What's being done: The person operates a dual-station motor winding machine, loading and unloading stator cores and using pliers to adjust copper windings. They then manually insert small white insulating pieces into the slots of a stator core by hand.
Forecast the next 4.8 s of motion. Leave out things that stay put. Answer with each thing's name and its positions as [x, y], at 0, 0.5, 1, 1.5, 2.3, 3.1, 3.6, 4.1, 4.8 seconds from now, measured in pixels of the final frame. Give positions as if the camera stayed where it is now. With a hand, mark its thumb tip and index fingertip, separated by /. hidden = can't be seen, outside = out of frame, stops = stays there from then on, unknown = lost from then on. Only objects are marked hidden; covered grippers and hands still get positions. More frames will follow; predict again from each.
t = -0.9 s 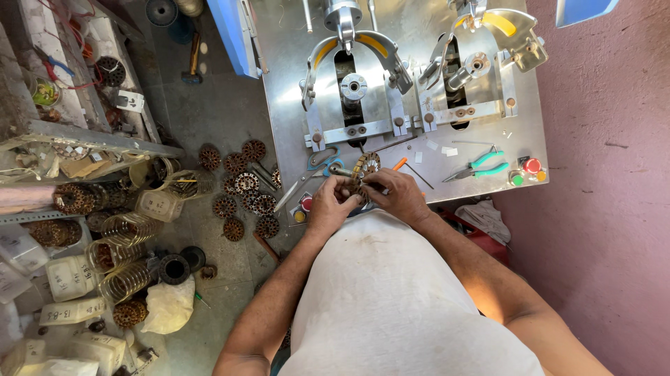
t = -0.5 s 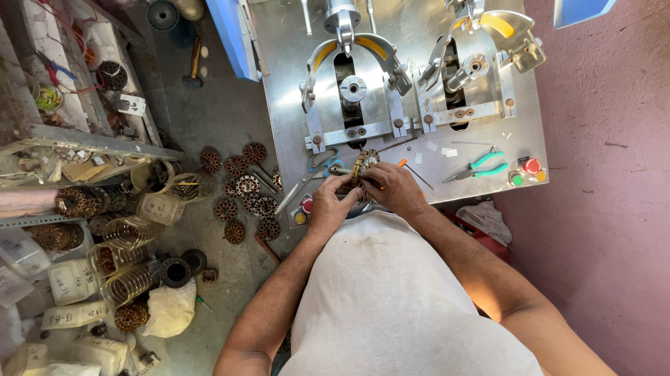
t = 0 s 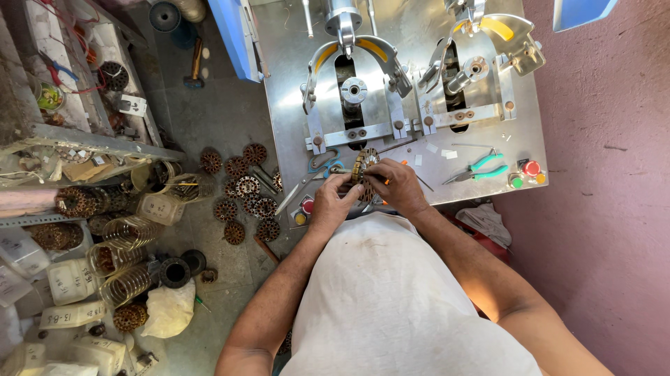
small white insulating piece: [419, 160] [419, 160] [419, 160] [417, 157] [392, 175] [363, 186] [368, 179] hidden hidden
right hand: [367, 180]/[368, 172] [366, 181]/[365, 171] [368, 182]/[368, 173] [417, 166]/[420, 152] [396, 179]/[396, 171] [366, 194]/[367, 184] [370, 185]/[373, 176] [367, 181]/[369, 174] [371, 179]/[373, 171]

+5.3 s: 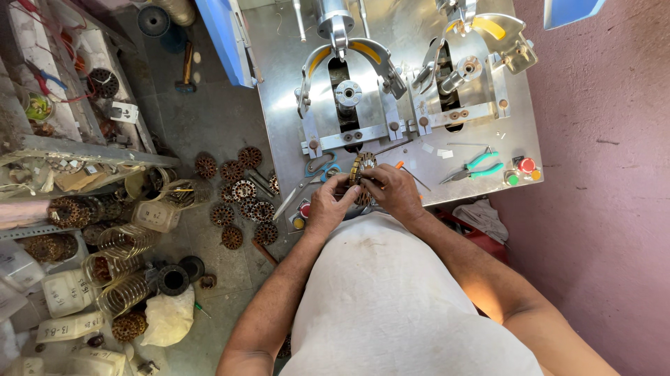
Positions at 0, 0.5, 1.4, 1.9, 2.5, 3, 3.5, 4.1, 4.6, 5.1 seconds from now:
small white insulating piece: [411, 164] [411, 164] [413, 163] [368, 183] [367, 194] [364, 181] hidden hidden hidden hidden
left hand: [358, 189]/[353, 179] [360, 188]/[352, 174] [358, 183]/[346, 167] [364, 187]/[365, 186] [363, 198]/[362, 195] [362, 187]/[350, 182] [360, 187]/[354, 177] stops
right hand: [364, 183]/[364, 174] [365, 186]/[366, 176] [416, 167]/[417, 160] [375, 194]/[375, 187] [369, 197]/[369, 193] [369, 183]/[370, 176] [362, 177]/[362, 171] stops

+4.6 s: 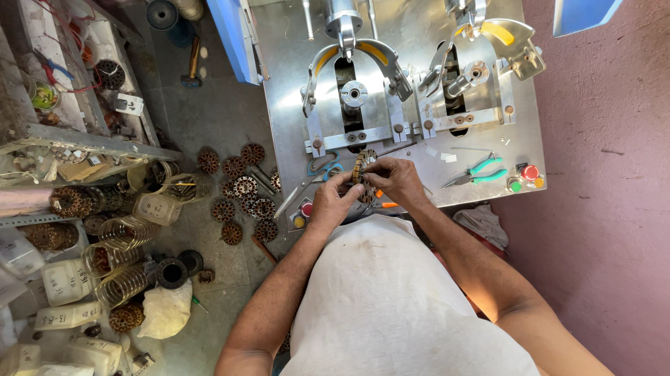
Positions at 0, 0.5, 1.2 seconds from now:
right hand: [366, 176]/[367, 170] [366, 181]/[366, 173] [444, 160]/[455, 153]

